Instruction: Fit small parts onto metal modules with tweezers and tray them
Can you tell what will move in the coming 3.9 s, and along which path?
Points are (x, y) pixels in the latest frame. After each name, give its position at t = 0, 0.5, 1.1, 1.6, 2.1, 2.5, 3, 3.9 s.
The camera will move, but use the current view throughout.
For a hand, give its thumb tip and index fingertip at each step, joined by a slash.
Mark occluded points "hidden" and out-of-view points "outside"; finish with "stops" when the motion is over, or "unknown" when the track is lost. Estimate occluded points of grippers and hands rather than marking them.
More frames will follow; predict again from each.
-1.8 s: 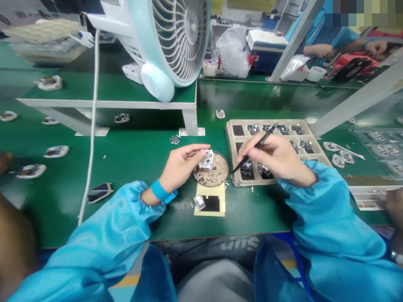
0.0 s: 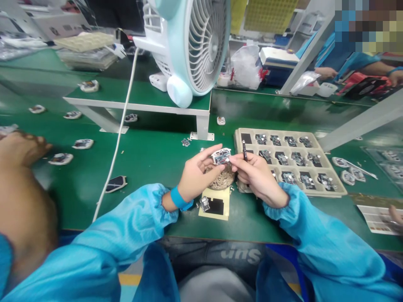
black tweezers: (244, 152) (245, 156) (261, 154) (249, 155) (248, 155) (248, 157) (241, 161) (243, 161)
white module housing: (221, 156) (224, 157) (226, 156) (228, 156) (230, 157) (229, 158) (230, 162) (229, 162)
small circuit board: (222, 158) (224, 161) (233, 159) (227, 158) (228, 159) (227, 160) (228, 165) (227, 165)
left hand: (227, 167)/(222, 146) (223, 159)/(219, 160) (223, 165)/(217, 157) (227, 170)/(221, 145) (225, 168)/(223, 147) (225, 167)/(223, 149) (228, 168)/(229, 155) (224, 167)/(226, 158)
right hand: (231, 158)/(231, 163) (229, 163)/(233, 167) (239, 159)/(241, 163) (233, 158)/(235, 164) (232, 157)/(236, 163) (231, 161)/(235, 158) (229, 171)/(228, 166) (226, 170)/(227, 164)

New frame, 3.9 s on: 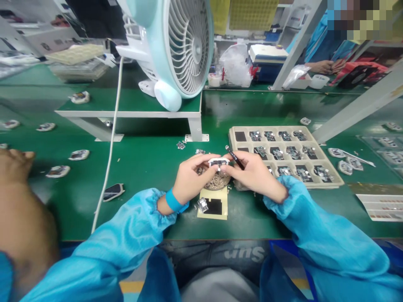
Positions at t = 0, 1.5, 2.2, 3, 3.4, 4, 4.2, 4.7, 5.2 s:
black tweezers: (236, 159) (229, 161) (228, 178) (239, 164) (248, 162) (239, 169) (238, 170) (243, 167) (241, 162)
white module housing: (219, 162) (168, 128) (161, 129) (144, 131) stops
small circuit board: (219, 164) (168, 128) (161, 129) (144, 131) stops
left hand: (218, 166)/(219, 157) (166, 130)/(161, 126) unknown
right hand: (220, 169)/(220, 163) (228, 163)/(223, 163) (219, 183)/(218, 183) (228, 169)/(229, 168) (235, 164)/(235, 164) (227, 172)/(227, 170) (227, 171)/(226, 170) (228, 171)/(228, 169) (231, 168)/(230, 167)

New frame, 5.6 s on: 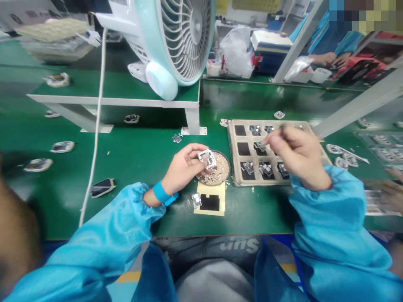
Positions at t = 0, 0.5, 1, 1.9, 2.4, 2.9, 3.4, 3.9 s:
black tweezers: (272, 139) (250, 161) (239, 159) (233, 151) stops
white module housing: (207, 159) (200, 161) (199, 165) (207, 162) stops
small circuit board: (248, 169) (250, 167) (218, 169) (212, 163) (213, 161) (211, 161) (211, 163) (212, 165)
left hand: (212, 162)/(208, 149) (211, 157)/(209, 152) (212, 157)/(213, 154) (217, 169)/(216, 149) (215, 168)/(214, 149) (217, 169)/(216, 150) (218, 169)/(218, 151) (217, 166)/(217, 157)
right hand: (267, 142)/(261, 148) (249, 170)/(248, 163) (225, 170)/(225, 167) (218, 161)/(225, 168) (218, 163)/(225, 155) (217, 165)/(223, 156) (215, 167)/(219, 161) (213, 167)/(220, 164)

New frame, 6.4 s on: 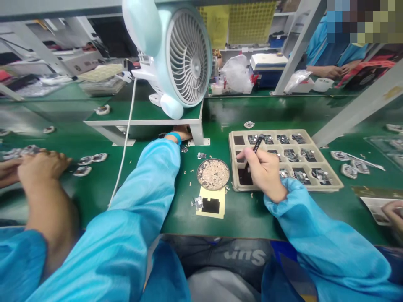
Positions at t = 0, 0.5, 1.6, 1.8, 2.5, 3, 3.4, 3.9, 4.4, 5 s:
black tweezers: (255, 149) (222, 182) (250, 153) (247, 159) (234, 172) (232, 172) (233, 170) (232, 172) (240, 165) hidden
white module housing: (156, 137) (143, 137) stops
white module housing: hidden hidden (202, 162) (201, 162) (202, 176) (202, 176) (202, 175) (202, 175) (204, 171) (209, 168)
small circuit board: (156, 137) (143, 137) stops
right hand: (244, 149)/(238, 159) (213, 191)/(214, 187) (235, 157)/(239, 155) (233, 161)/(235, 160) (222, 176)/(219, 174) (222, 175)/(219, 174) (221, 175)/(219, 172) (221, 178)/(218, 175) (226, 167)/(230, 167) (270, 134)/(266, 138)

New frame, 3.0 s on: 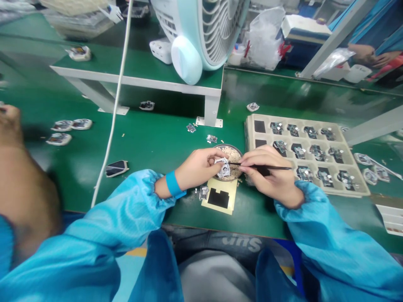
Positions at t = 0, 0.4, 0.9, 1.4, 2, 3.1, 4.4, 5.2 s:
black tweezers: (260, 166) (261, 164) (260, 166) (276, 159) hidden (271, 156) (255, 156) (253, 159)
white module housing: (223, 168) (223, 166) (223, 166) (227, 164) (223, 158) (229, 158) (234, 158) (235, 161)
small circuit board: (280, 148) (280, 148) (280, 148) (280, 148) (280, 148) (228, 158) (230, 158) (230, 161)
left hand: (222, 165)/(228, 160) (223, 165)/(228, 159) (219, 167)/(227, 160) (231, 164)/(231, 157) (230, 156)/(228, 153) (229, 158)/(234, 149) (235, 168)/(236, 146) (238, 169)/(236, 149)
right hand: (243, 167)/(243, 167) (242, 167)/(242, 165) (241, 170)/(242, 168) (255, 159)/(262, 160) (312, 124)/(302, 129) (247, 165)/(246, 163) (241, 158)/(246, 163) (248, 161)/(244, 156)

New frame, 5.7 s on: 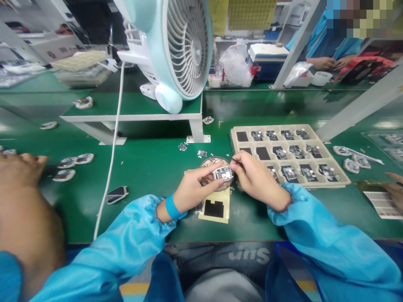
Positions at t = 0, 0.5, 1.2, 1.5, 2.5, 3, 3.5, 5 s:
black tweezers: (237, 160) (243, 163) (236, 169) (237, 167) (234, 170) (237, 164) (245, 161) (228, 170)
white module housing: (223, 174) (222, 171) (219, 169) (219, 169) (217, 168) (216, 166) (216, 169) (212, 166)
small circuit board: (223, 174) (222, 172) (219, 172) (220, 172) (217, 170) (218, 168) (217, 170) (213, 167)
left hand: (223, 181)/(224, 163) (221, 180)/(221, 162) (221, 175)/(222, 164) (221, 176)/(225, 165) (217, 174)/(222, 164) (214, 170)/(219, 162) (215, 172)/(221, 164) (210, 166)/(216, 159)
right hand: (232, 165)/(233, 166) (233, 166)/(229, 158) (225, 173)/(223, 169) (226, 170)/(228, 172) (222, 173)/(222, 173) (221, 174)/(221, 161) (233, 165)/(234, 164) (226, 173)/(221, 170)

